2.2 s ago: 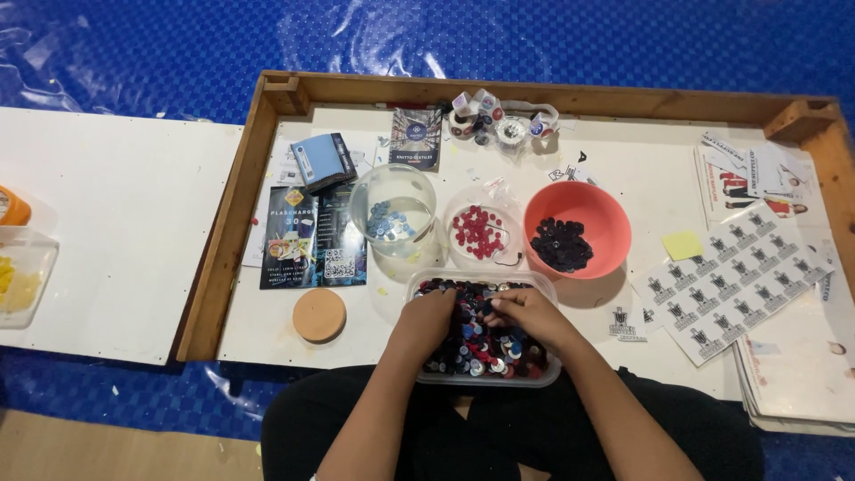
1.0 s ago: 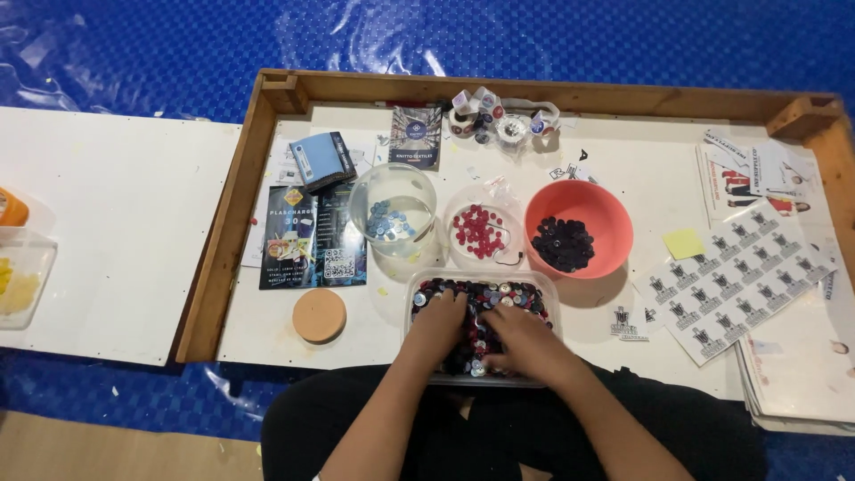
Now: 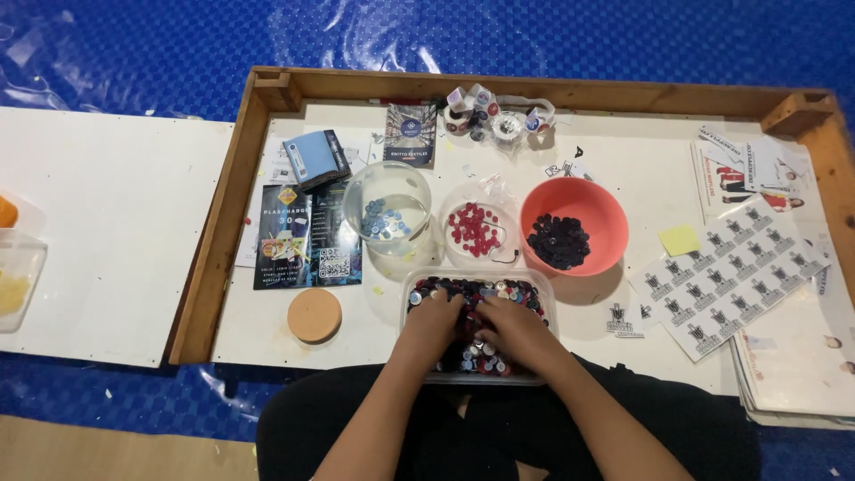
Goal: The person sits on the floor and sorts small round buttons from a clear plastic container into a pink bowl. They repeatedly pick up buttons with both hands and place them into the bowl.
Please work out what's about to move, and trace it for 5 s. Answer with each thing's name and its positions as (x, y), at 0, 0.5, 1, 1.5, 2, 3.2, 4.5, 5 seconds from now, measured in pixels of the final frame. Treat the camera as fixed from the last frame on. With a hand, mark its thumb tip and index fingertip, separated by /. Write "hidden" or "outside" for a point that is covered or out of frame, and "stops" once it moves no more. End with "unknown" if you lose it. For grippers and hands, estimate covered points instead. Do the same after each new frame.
left hand: (449, 326)/(456, 308) (454, 326)/(462, 313) (452, 321)/(456, 313) (473, 308)/(477, 300) (470, 306)/(475, 298) (475, 301)/(479, 290) (489, 293)/(486, 284) (489, 303)/(491, 289)
right hand: (482, 336)/(477, 312) (480, 329)/(478, 313) (478, 315)/(479, 308) (502, 272)/(504, 266) (506, 280)/(499, 274) (498, 291)/(498, 292) stops

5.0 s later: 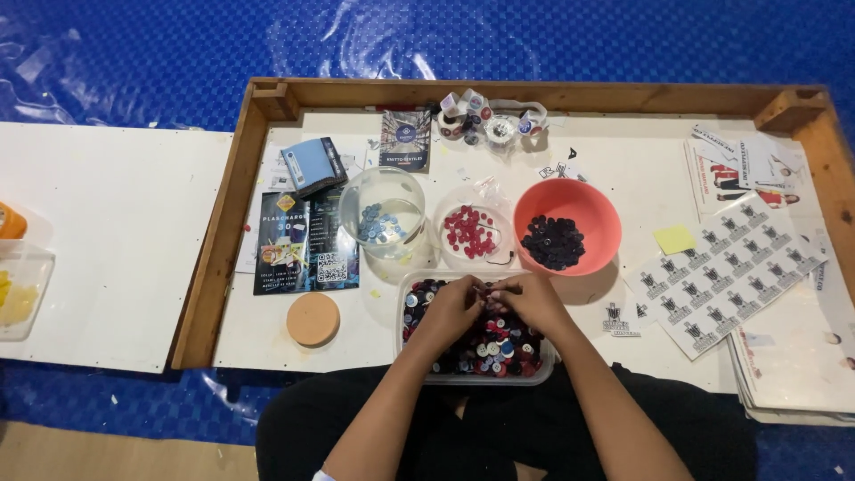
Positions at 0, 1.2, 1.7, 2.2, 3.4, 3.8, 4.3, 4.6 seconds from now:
small red button: (486, 286) (485, 277) (490, 245) hidden hidden hidden hidden hidden
left hand: (482, 306)/(484, 292) (468, 290)/(467, 287) (477, 327)/(472, 308) (467, 342)/(457, 313) (466, 327)/(465, 308) stops
right hand: (494, 296)/(489, 289) (489, 278)/(487, 271) (503, 258)/(490, 240) (488, 319)/(483, 311) (487, 313)/(482, 306) (491, 304)/(483, 300) (480, 315)/(478, 307) (487, 302)/(484, 292)

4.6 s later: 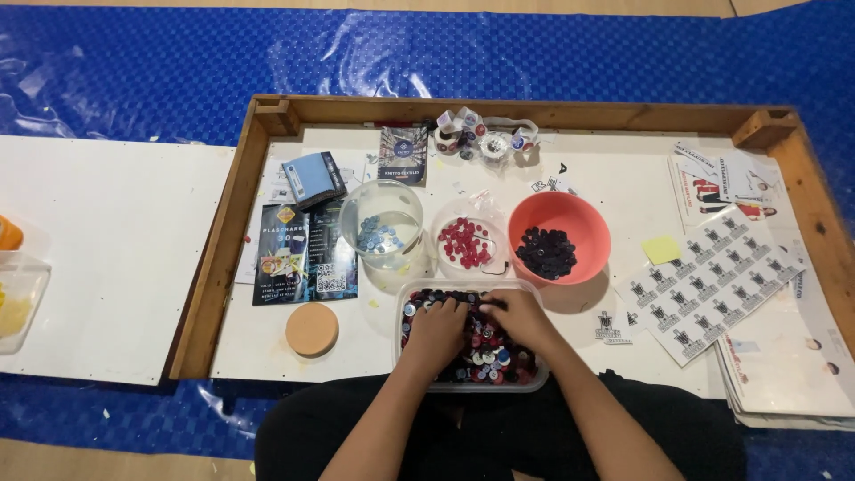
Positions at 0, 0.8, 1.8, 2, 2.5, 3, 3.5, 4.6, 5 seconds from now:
small dark button: hidden hidden (477, 296) (477, 297) (481, 296) (554, 251) hidden hidden hidden
left hand: (458, 334)/(460, 316) (475, 316)/(472, 315) (475, 298)/(468, 276) (474, 298)/(463, 273) (472, 287)/(475, 273) (475, 312)/(478, 304) (465, 308)/(467, 303) (470, 304)/(470, 298) (474, 305)/(476, 301)
right hand: (484, 308)/(481, 299) (540, 279)/(530, 271) (483, 301)/(482, 293) (482, 302)/(481, 291) (485, 302)/(483, 296) (555, 253)/(552, 252) (482, 323)/(486, 313) (485, 276)/(480, 270) (492, 289)/(489, 284)

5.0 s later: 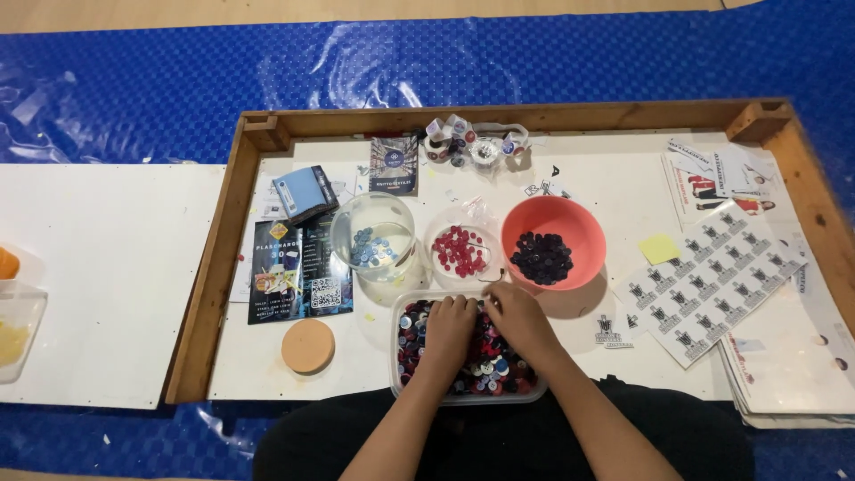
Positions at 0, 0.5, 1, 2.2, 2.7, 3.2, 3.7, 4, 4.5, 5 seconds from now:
left hand: (469, 316)/(470, 311) (458, 283)/(458, 275) (477, 311)/(476, 301) (445, 345)/(445, 327) (458, 355)/(472, 331) (440, 338)/(445, 326) (447, 325)/(449, 316) (435, 327)/(439, 324) (411, 343)/(417, 329) (425, 324)/(423, 319)
right hand: (485, 299)/(482, 294) (484, 317)/(485, 315) (486, 303)/(485, 290) (476, 327)/(475, 321) (478, 320)/(482, 323) (469, 333)/(472, 326) (465, 323)/(467, 319) (473, 324)/(471, 318) (482, 328)/(481, 325) (486, 333)/(484, 322)

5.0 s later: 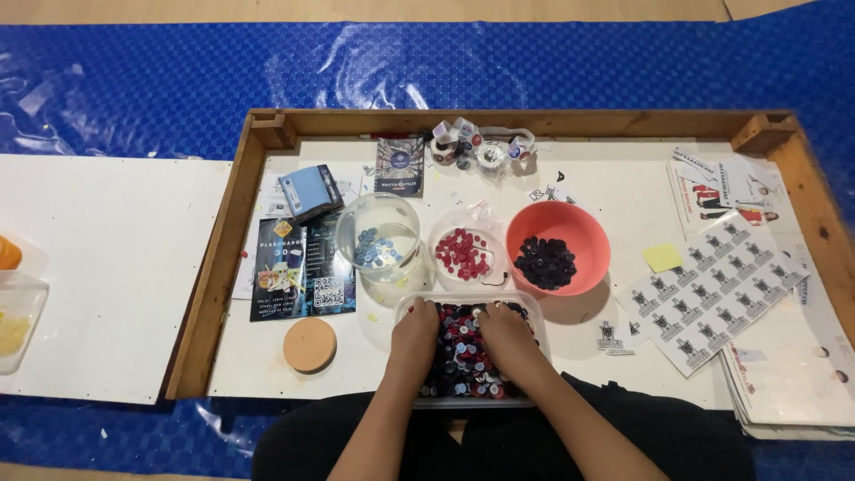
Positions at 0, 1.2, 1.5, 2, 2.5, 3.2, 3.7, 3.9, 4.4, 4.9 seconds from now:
small red button: hidden hidden (471, 312) (484, 284) (466, 260) (468, 248) hidden hidden hidden hidden
left hand: (428, 326)/(426, 320) (442, 323)/(443, 322) (445, 331)/(446, 332) (441, 341)/(443, 339) (440, 339)/(442, 335) (438, 331)/(444, 335) (439, 317)/(441, 321) (459, 322)/(467, 320) (455, 335)/(470, 328) (466, 337)/(479, 327)
right hand: (489, 335)/(487, 324) (477, 337)/(476, 329) (476, 314)/(473, 314) (487, 287)/(479, 282) (468, 269)/(465, 265) (472, 251)/(469, 259) (566, 299)/(557, 285) (485, 334)/(483, 318) (519, 299)/(514, 290) (485, 327)/(485, 309)

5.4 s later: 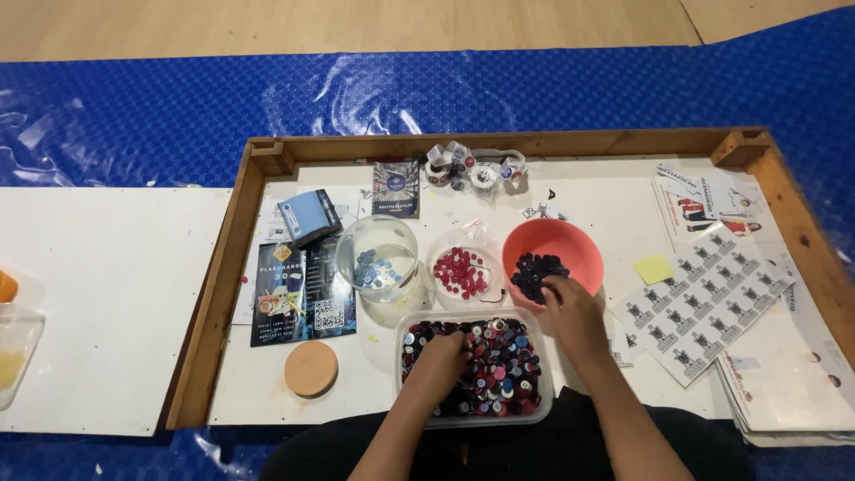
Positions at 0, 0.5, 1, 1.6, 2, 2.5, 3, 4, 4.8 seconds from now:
small dark button: hidden hidden hidden hidden hidden hidden (487, 328) (481, 328) (557, 275)
left hand: (465, 355)/(457, 359) (474, 341)/(482, 339) (474, 335)/(477, 339) (506, 362)/(509, 330) (503, 367)/(503, 334) (497, 365)/(484, 365) (479, 338)/(470, 342) (482, 336)/(479, 333) (473, 345)/(468, 346)
right hand: (546, 292)/(546, 279) (483, 333)/(482, 334) (483, 334)/(479, 321) (529, 306)/(521, 304) (513, 334)/(506, 334) (514, 335)/(502, 335) (493, 338)/(489, 332) (488, 335)/(482, 321) (560, 275)/(555, 273)

